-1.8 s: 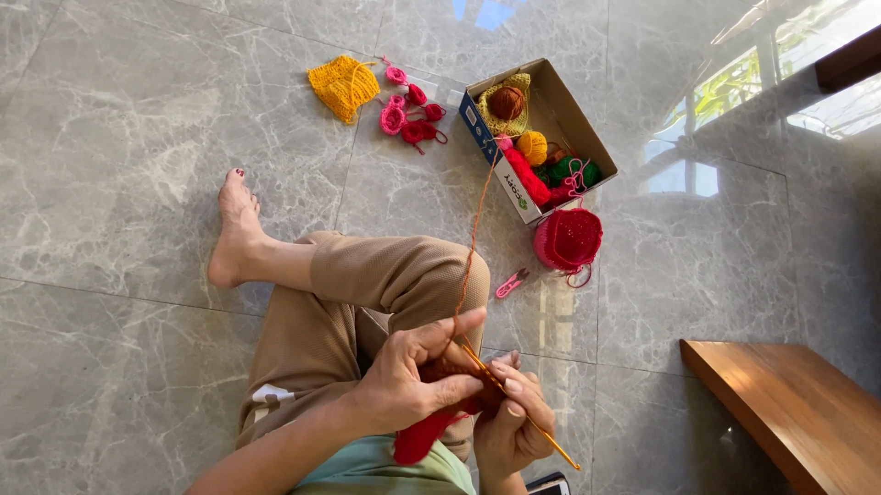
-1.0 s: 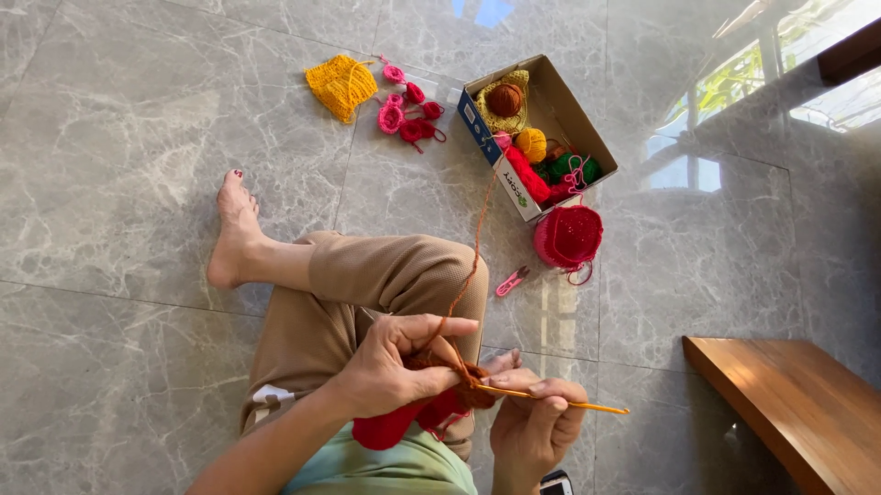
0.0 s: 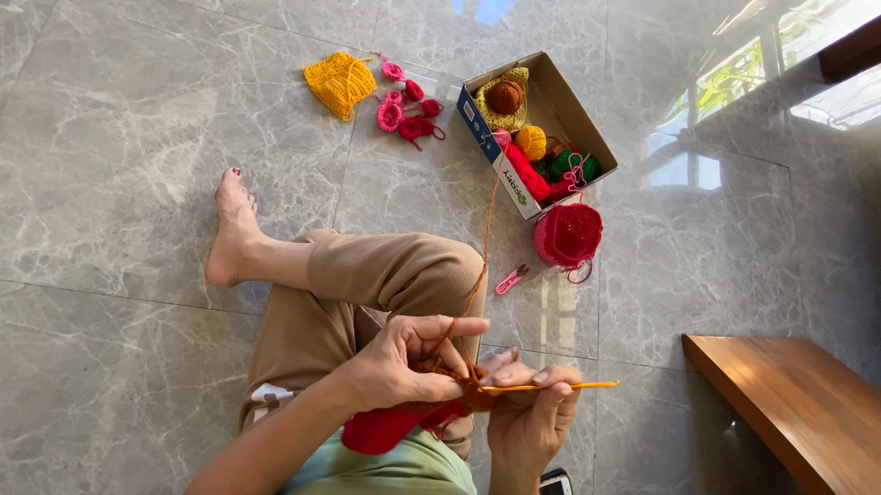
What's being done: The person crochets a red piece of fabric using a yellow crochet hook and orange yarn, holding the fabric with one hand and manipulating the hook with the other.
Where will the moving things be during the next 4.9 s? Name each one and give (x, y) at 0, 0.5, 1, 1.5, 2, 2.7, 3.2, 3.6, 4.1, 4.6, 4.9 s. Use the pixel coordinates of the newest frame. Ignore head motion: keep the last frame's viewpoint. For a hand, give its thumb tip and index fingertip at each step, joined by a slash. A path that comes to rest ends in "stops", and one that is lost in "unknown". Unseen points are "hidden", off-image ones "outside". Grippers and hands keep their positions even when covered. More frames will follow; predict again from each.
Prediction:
yellow crochet hook: (548, 386) (556, 402) (551, 396) (532, 400) (544, 379) (549, 405) (501, 415) (550, 413) (511, 409) (546, 415) (536, 408)
red and rust-orange crocheted fabric: (424, 410) (476, 414) (469, 406) (457, 394) (445, 404) (455, 396) (436, 414) (434, 395) (439, 409) (424, 404) (435, 404)
left hand: (453, 395)/(482, 327) (463, 400)/(457, 278) (428, 342)/(461, 326) (479, 394)/(460, 274) (465, 395)/(479, 295) (460, 392)/(477, 308) (466, 405)/(474, 301) (455, 391)/(475, 307) (476, 395)/(469, 300) (453, 388)/(473, 315) (469, 388)/(480, 318)
right hand: (566, 396)/(539, 385) (563, 401)/(548, 395) (560, 396)/(545, 392) (528, 386)/(528, 382) (565, 382)/(540, 376) (535, 396)/(527, 390) (494, 416)/(494, 405) (564, 425)/(543, 405) (497, 392)/(498, 386) (554, 422)/(541, 405) (547, 413)/(528, 398)

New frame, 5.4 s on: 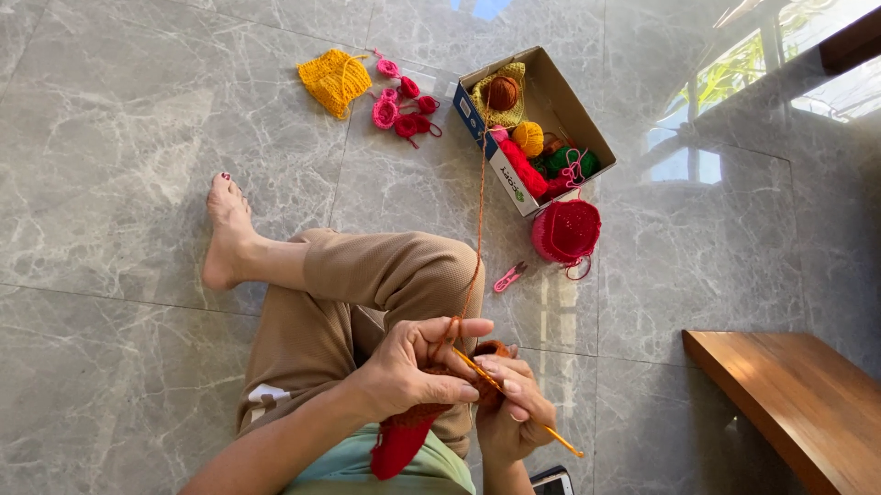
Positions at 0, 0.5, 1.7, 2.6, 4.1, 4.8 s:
yellow crochet hook: (518, 403) (548, 397) (531, 367) (483, 412) (558, 365) (523, 325)
red and rust-orange crocheted fabric: (418, 415) (416, 402) (438, 398) (439, 406) (464, 359) (479, 334)
left hand: (466, 399)/(486, 328) (442, 388)/(464, 361) (451, 390)/(480, 356) (452, 387)/(468, 331) (496, 346)/(524, 282) (506, 312)/(506, 250)
right hand: (516, 416)/(507, 390) (565, 404)/(544, 390) (553, 371)/(530, 367) (474, 406)/(479, 401) (560, 373)/(550, 356) (514, 320)/(518, 312)

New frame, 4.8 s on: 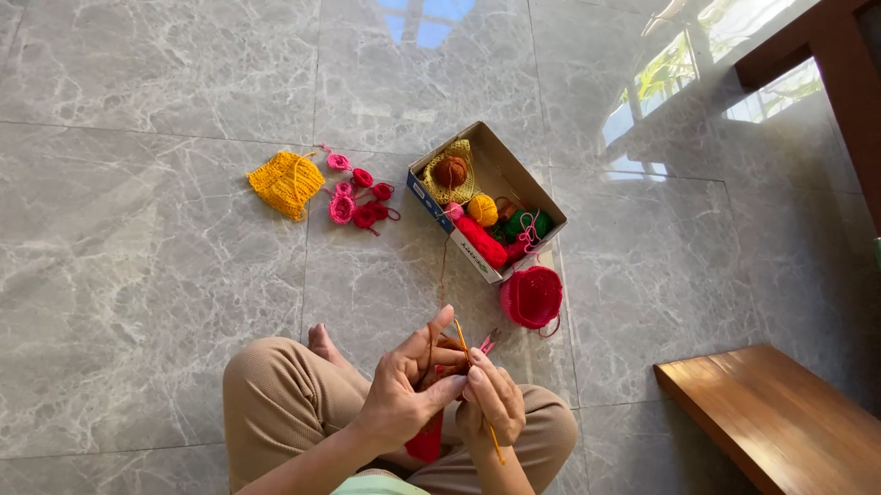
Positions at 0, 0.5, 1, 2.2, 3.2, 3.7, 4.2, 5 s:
yellow crochet hook: (479, 391) (518, 398) (506, 408) (499, 438) (525, 402) (520, 428) (528, 429) (533, 415)
red and rust-orange crocheted fabric: (435, 410) (423, 412) (429, 435) (438, 415) (436, 427) (448, 418) (449, 415) (434, 444)
left hand: (459, 385)/(453, 314) (448, 394)/(463, 335) (454, 414)/(464, 338) (451, 419)/(459, 334) (439, 414)/(463, 359) (436, 406)/(461, 362) (447, 399)/(460, 344) (448, 418)/(469, 355)
right hand: (470, 385)/(473, 378) (522, 404)/(505, 391) (513, 418)/(498, 402) (496, 422)/(497, 412) (542, 404)/(518, 399) (507, 420)/(499, 413) (521, 431)/(509, 417) (541, 414)/(521, 409)

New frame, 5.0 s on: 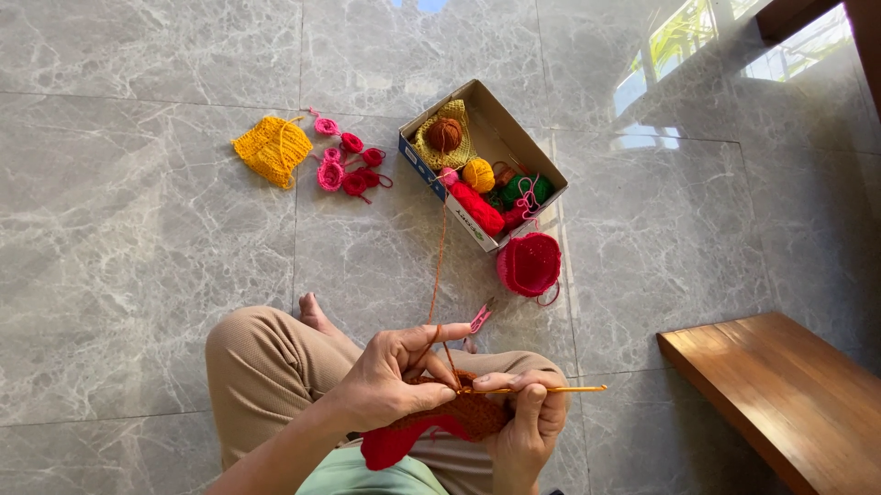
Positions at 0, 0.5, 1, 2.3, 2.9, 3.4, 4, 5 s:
yellow crochet hook: (534, 391) (494, 432) (498, 410) (501, 419) (530, 427) (540, 411) (526, 418) (519, 379)
red and rust-orange crocheted fabric: (434, 421) (454, 380) (432, 418) (436, 415) (428, 422) (430, 416) (432, 422) (430, 413)
left hand: (446, 395)/(468, 331) (445, 374)/(458, 329) (462, 391)/(475, 332) (472, 402)/(445, 288) (451, 396)/(445, 291) (454, 396)/(457, 299) (460, 404)/(465, 312) (461, 379)/(473, 377)
right hand: (542, 389)/(522, 385) (477, 405)/(478, 399) (493, 406)/(492, 401) (495, 408)/(493, 398) (538, 441)/(525, 416) (556, 421)/(534, 404) (532, 433)/(520, 407) (587, 453)/(591, 465)

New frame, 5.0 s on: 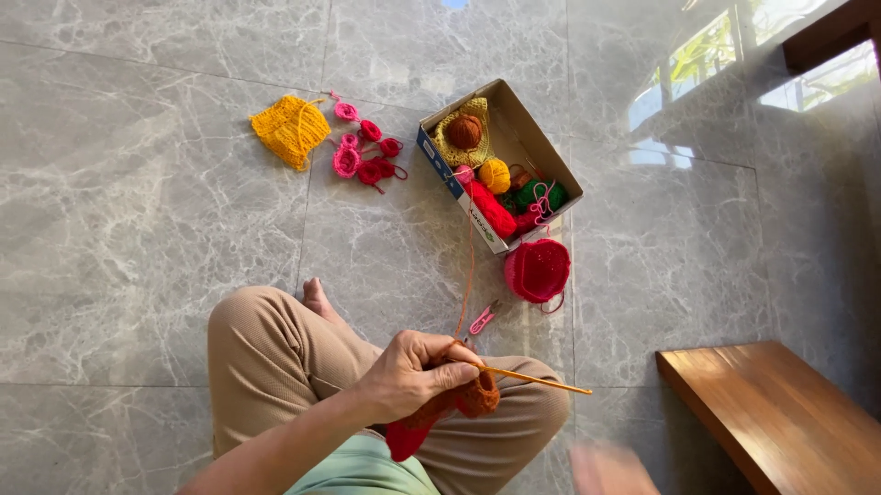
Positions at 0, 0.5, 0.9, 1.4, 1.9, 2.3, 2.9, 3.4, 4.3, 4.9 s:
yellow crochet hook: (530, 378) (527, 380) (519, 373) (512, 390) (499, 413) (512, 386) (474, 431) (527, 420) (465, 401) (500, 407)
red and rust-orange crocheted fabric: (438, 406) (432, 405) (426, 404) (428, 403) (446, 379) (419, 429) (424, 386) (405, 420) (412, 405) (431, 389)
left hand: (471, 375)/(483, 373) (473, 373)/(486, 375) (465, 368)/(476, 367) (464, 377)/(472, 380) (455, 393)/(462, 294) (431, 407)/(463, 330) (429, 385)/(452, 318) (439, 397)/(463, 348) (438, 385)/(448, 318) (456, 394)/(460, 327)

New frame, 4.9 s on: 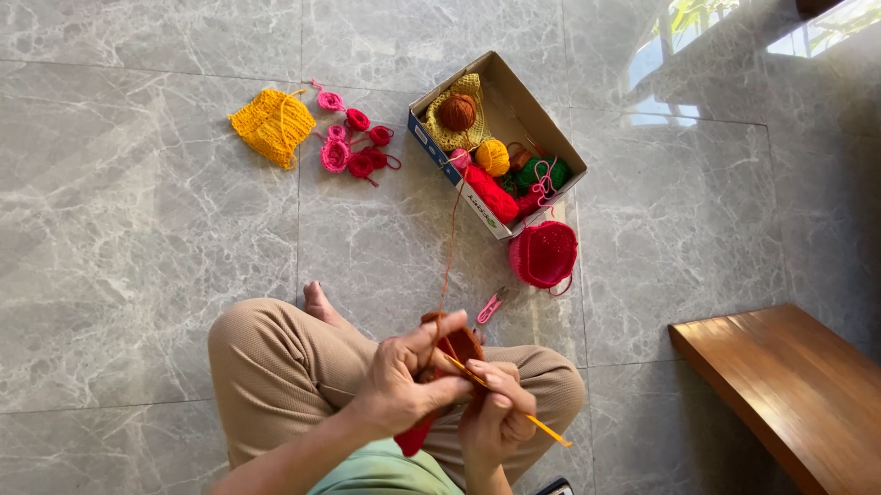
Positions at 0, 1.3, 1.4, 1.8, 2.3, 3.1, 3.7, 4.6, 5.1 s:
yellow crochet hook: (508, 400) (516, 392) (514, 391) (519, 392) (532, 390) (539, 426) (541, 389) (534, 412) (517, 410)
red and rust-orange crocheted fabric: (438, 385) (449, 398) (460, 389) (442, 401) (436, 410) (428, 416) (455, 405) (436, 408) (438, 414)
left hand: (463, 389)/(465, 321) (461, 400)/(478, 331) (451, 390)/(467, 337) (456, 392)/(474, 340) (445, 389)/(468, 354) (458, 392)/(473, 347) (467, 406)/(466, 289) (461, 391)/(459, 293) (479, 401)/(472, 309)
right hand: (499, 396)/(492, 383) (510, 389)/(505, 377) (506, 387)/(498, 376) (528, 398)/(512, 381) (536, 392)/(515, 385) (537, 436)/(528, 411) (549, 394)/(529, 384) (533, 418)/(523, 399) (506, 402)/(504, 392)

